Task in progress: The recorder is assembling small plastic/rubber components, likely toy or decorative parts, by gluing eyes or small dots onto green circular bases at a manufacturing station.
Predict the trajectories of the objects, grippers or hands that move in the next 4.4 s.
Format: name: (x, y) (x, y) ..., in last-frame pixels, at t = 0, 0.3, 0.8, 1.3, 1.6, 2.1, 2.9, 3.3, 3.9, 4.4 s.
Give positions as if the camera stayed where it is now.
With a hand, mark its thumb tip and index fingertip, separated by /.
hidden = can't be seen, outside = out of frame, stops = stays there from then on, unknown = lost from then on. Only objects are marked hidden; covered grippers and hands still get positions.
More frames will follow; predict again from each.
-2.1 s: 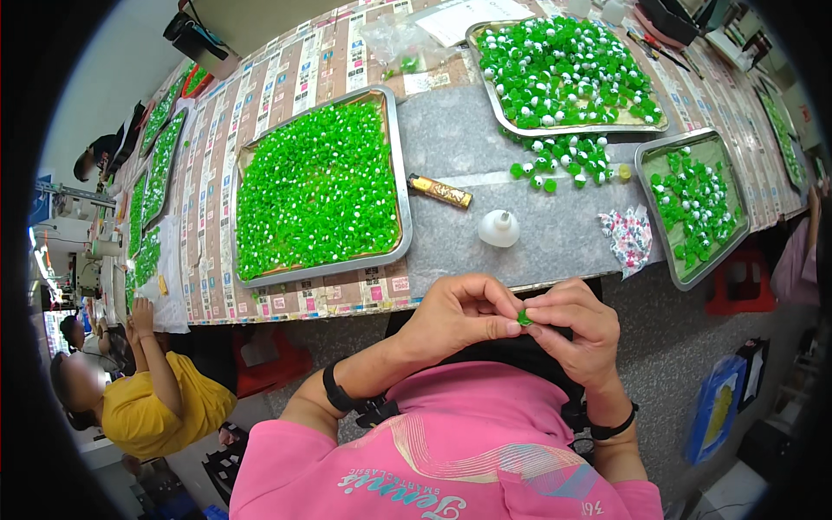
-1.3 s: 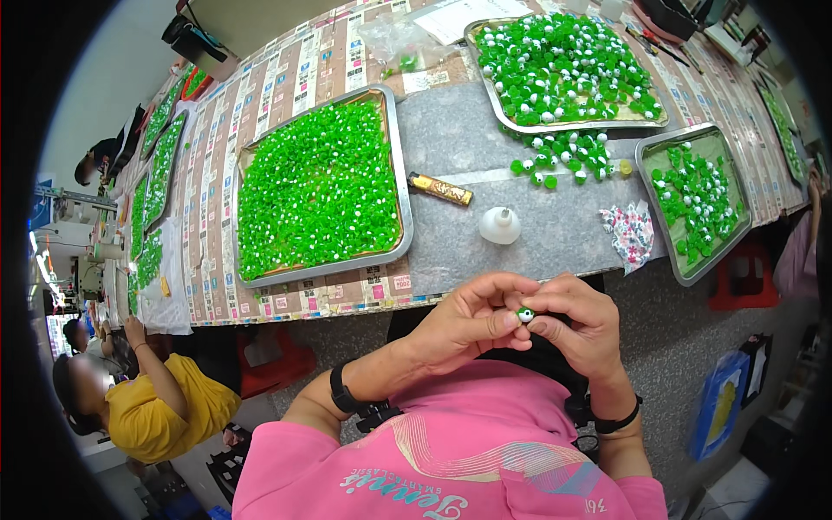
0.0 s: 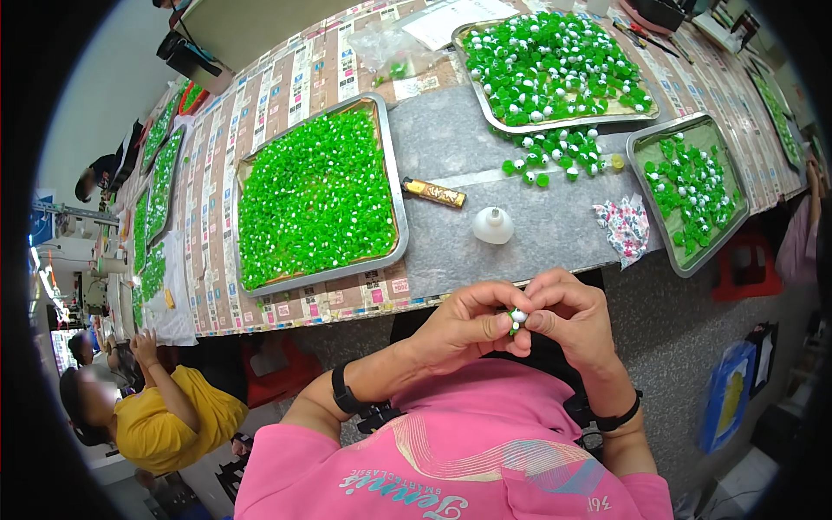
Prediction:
small green and white toy figure: (516, 320) (516, 320) (512, 359) (505, 418) (511, 430) (520, 409) (529, 346) (553, 335) (566, 359) (586, 337)
left hand: (505, 318)/(525, 306) (505, 320)/(527, 306) (508, 372)/(519, 347) (505, 437)/(512, 421) (507, 450)/(513, 429) (517, 433)/(520, 408) (528, 361)/(538, 334) (533, 349)/(548, 323) (549, 361)/(555, 351) (577, 339)/(577, 330)
right hand: (528, 321)/(526, 306) (528, 321)/(528, 307) (529, 362)/(520, 342) (522, 420)/(506, 407) (530, 430)/(513, 424) (540, 403)/(520, 403) (544, 353)/(537, 341) (551, 355)/(562, 323) (562, 375)/(569, 348) (583, 352)/(590, 332)

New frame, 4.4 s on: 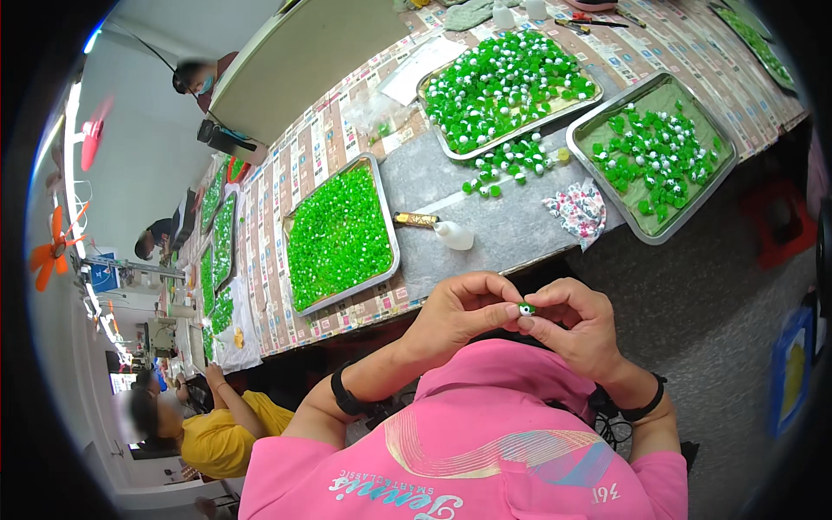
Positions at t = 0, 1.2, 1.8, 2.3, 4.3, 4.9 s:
small green and white toy figure: (526, 309) (451, 295) (451, 292) (450, 294) (450, 315) (452, 315)
translucent white glue bottle: (455, 235) (455, 235) (455, 235) (455, 235) (482, 276) (484, 278)
left hand: (514, 310)/(516, 303) (441, 290)/(451, 283) (437, 293)/(445, 280) (440, 291)/(451, 277) (439, 309)/(453, 304) (443, 310)/(456, 304)
right hand: (528, 323)/(530, 304) (454, 306)/(452, 287) (449, 308)/(453, 285) (460, 301)/(463, 275) (482, 314)/(487, 267) (482, 314)/(489, 269)

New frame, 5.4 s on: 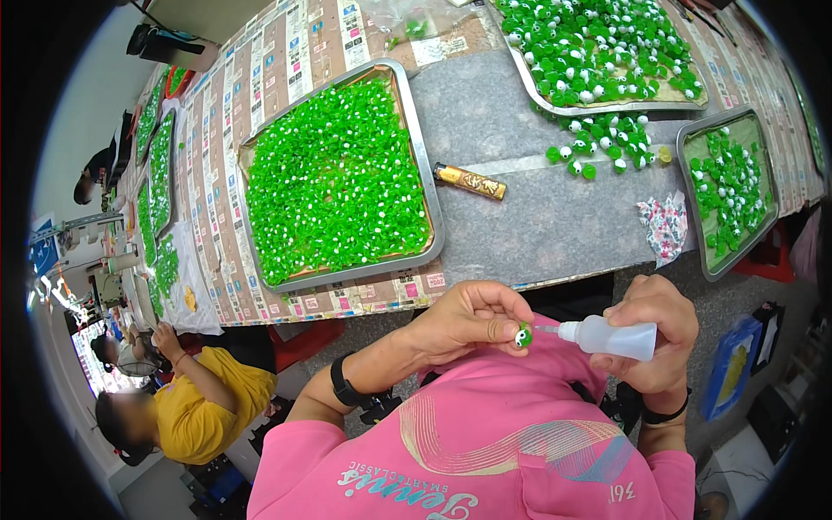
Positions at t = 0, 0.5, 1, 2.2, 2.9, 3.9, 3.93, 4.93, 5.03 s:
small green and white toy figure: (523, 337) (524, 335) (525, 333) (525, 328) (540, 291) (565, 310) (565, 311) (569, 321) (569, 319)
translucent white glue bottle: (612, 337) (614, 338) (617, 339) (631, 330) (554, 210) stops
right hand: (586, 365)/(615, 321) (589, 361)/(616, 321) (591, 360)/(618, 322) (601, 349)/(632, 308) (563, 230)/(577, 194) (568, 314)/(569, 296) (568, 314)/(569, 297) (575, 328)/(578, 314) (576, 325)/(578, 309)

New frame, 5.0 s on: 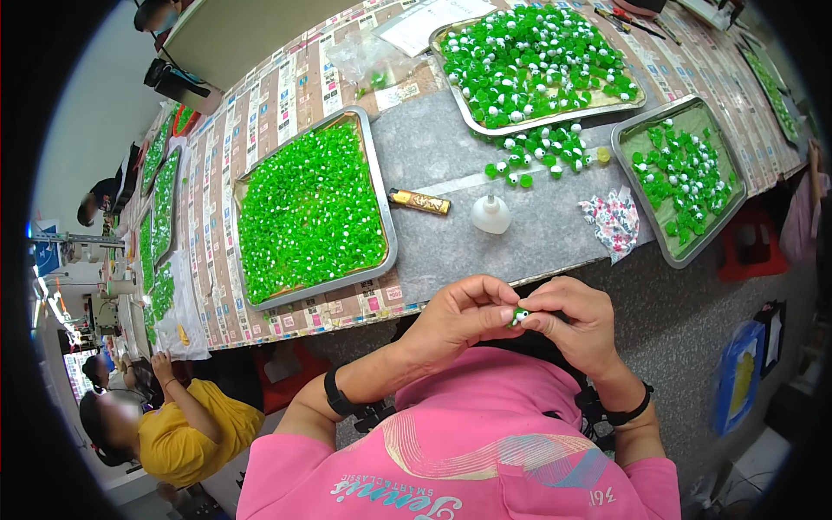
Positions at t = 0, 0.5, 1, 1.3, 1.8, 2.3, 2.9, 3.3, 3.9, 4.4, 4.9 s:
small green and white toy figure: (519, 316) (509, 321) (501, 328) (502, 329) (501, 329) (501, 330) (506, 322) (503, 322) (500, 330) (503, 316) (505, 323)
left hand: (507, 310)/(514, 298) (495, 313)/(507, 306) (491, 320)/(503, 313) (493, 321)/(503, 314) (492, 320)/(502, 315) (490, 322)/(502, 315) (491, 316)/(507, 306) (490, 322)/(506, 307) (500, 340)/(503, 323) (499, 334)/(490, 310) (499, 344)/(498, 322)
right hand: (526, 321)/(526, 304) (517, 324)/(511, 312) (510, 329)/(507, 318) (511, 331)/(508, 317) (511, 329)/(507, 317) (510, 332)/(507, 320) (514, 328)/(516, 311) (513, 326)/(515, 309) (514, 333)/(514, 328) (507, 329)/(508, 302) (513, 335)/(513, 315)

